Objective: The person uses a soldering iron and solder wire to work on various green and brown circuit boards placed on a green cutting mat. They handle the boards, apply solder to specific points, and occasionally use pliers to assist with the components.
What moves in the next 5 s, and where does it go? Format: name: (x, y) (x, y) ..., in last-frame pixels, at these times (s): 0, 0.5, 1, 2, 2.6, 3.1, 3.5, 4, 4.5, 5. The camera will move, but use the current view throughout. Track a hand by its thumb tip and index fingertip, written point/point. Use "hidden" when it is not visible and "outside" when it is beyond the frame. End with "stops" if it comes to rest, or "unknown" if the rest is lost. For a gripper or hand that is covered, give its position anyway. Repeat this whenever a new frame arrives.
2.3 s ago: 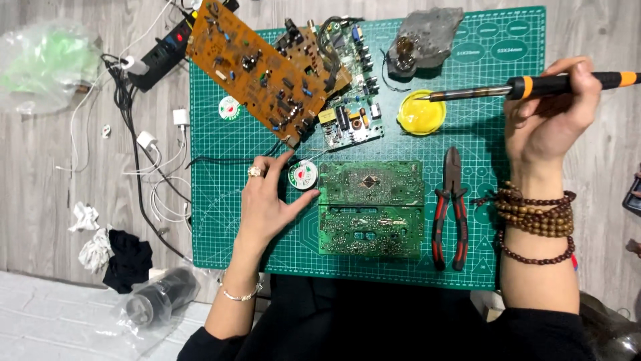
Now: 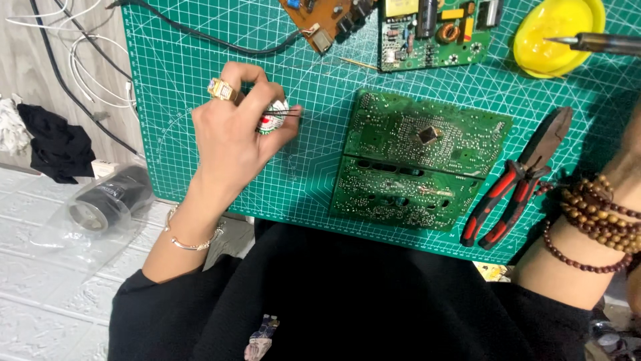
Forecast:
solder wire spool: (270, 115) (254, 108) (254, 108) (428, 165) (467, 175) (442, 154) (414, 139) (500, 103) hidden hidden
black tweezers: (280, 112) (293, 134) (305, 154) (265, 228) (265, 228) (265, 228) (265, 228) hidden hidden hidden
left hand: (298, 103)/(276, 100) (297, 149)/(247, 82) (300, 142)/(298, 135) (437, 195)/(424, 109) (467, 206)/(465, 120) (421, 171)/(469, 122) (452, 112)/(446, 113) (514, 95)/(508, 90) outside outside

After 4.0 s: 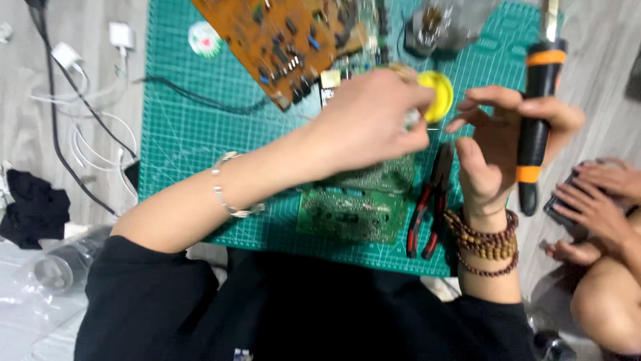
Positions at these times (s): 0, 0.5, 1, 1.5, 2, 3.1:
black and orange soldering iron: (542, 80) outside (542, 65) (544, 66) (630, 89) (562, 125)
left hand: (422, 121)/(420, 121) (526, 23)/(529, 33) (540, 70)/(523, 82) (569, 14)/(548, 29) (513, 52)/(509, 64) (344, 146)/(337, 154)
right hand: (460, 137)/(523, 114) (468, 181)/(586, 117) (416, 156)/(486, 130) (423, 160)/(489, 121) (488, 193)/(571, 115) (577, 164)/(555, 147)

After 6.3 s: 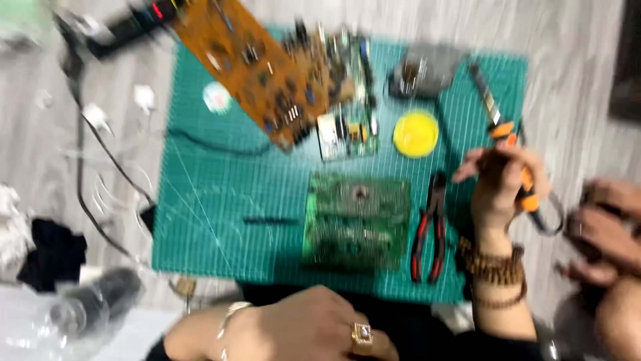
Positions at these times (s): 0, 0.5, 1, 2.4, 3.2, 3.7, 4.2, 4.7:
black and orange soldering iron: (504, 138) (510, 128) hidden (492, 169) (489, 169) (493, 173) stops
large green circuit board: (357, 222) (357, 222) (357, 222) (357, 222) (357, 222) (357, 222) (349, 215) (344, 196)
right hand: (515, 157)/(501, 143) (523, 163)/(505, 133) (528, 194)/(491, 156) (541, 165)/(502, 160) (542, 165)/(501, 159) (522, 167)/(501, 162) (534, 176)/(503, 161) (535, 169)/(505, 161)

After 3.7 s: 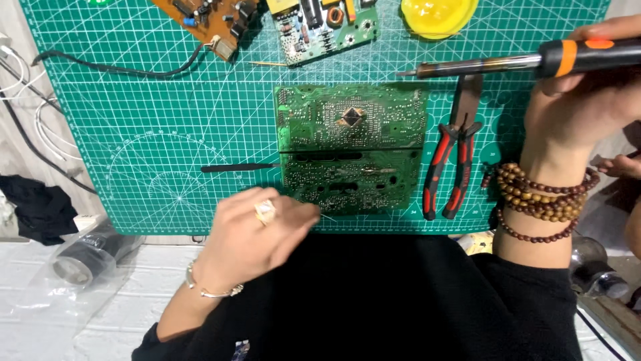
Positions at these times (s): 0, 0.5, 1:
large green circuit board: (351, 149) (346, 146) (337, 122)
left hand: (318, 220)/(315, 217) (362, 248)/(350, 250) (333, 236)/(317, 243)
right hand: (627, 43)/(584, 36) outside/(584, 34) outside/(589, 33)

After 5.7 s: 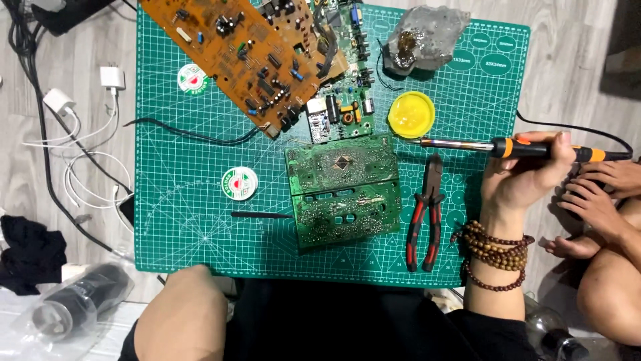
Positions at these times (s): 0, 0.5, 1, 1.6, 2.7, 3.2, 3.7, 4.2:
black and orange soldering iron: (511, 148) (512, 147) (525, 137) (515, 129) (491, 116) (458, 109) (458, 109) (470, 107)
solder wire spool: (238, 183) (238, 183) (238, 183) (238, 183) (356, 203) (408, 164) (400, 155) (409, 157)
right hand: (562, 139)/(522, 142) (564, 137)/(526, 140) (563, 138)/(537, 135) (565, 125)/(529, 125) (531, 129)/(509, 114) (442, 153)/(469, 131) (426, 147)/(458, 120) (434, 143)/(475, 113)

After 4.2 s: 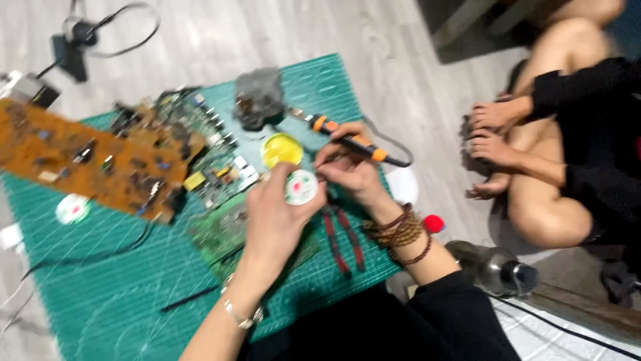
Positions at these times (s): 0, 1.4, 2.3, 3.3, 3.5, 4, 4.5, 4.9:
black and orange soldering iron: (329, 127) (339, 114) (322, 137) (359, 112) (385, 104) (345, 120) (326, 136) (324, 139)
solder wire spool: (299, 187) (254, 212) (264, 193) (176, 249) (172, 257) (173, 251) stops
left hand: (327, 185)/(303, 169) (278, 205)/(264, 193) (286, 180)/(282, 175) (207, 238)/(206, 240) (202, 247)/(202, 248) (201, 245)/(202, 242) stops
right hand: (318, 165)/(336, 130) (322, 155)/(343, 138) (298, 171)/(320, 156) (395, 129)/(388, 85) (420, 129)/(418, 81) (370, 133)/(363, 99) (342, 145)/(330, 124) (339, 146)/(327, 127)

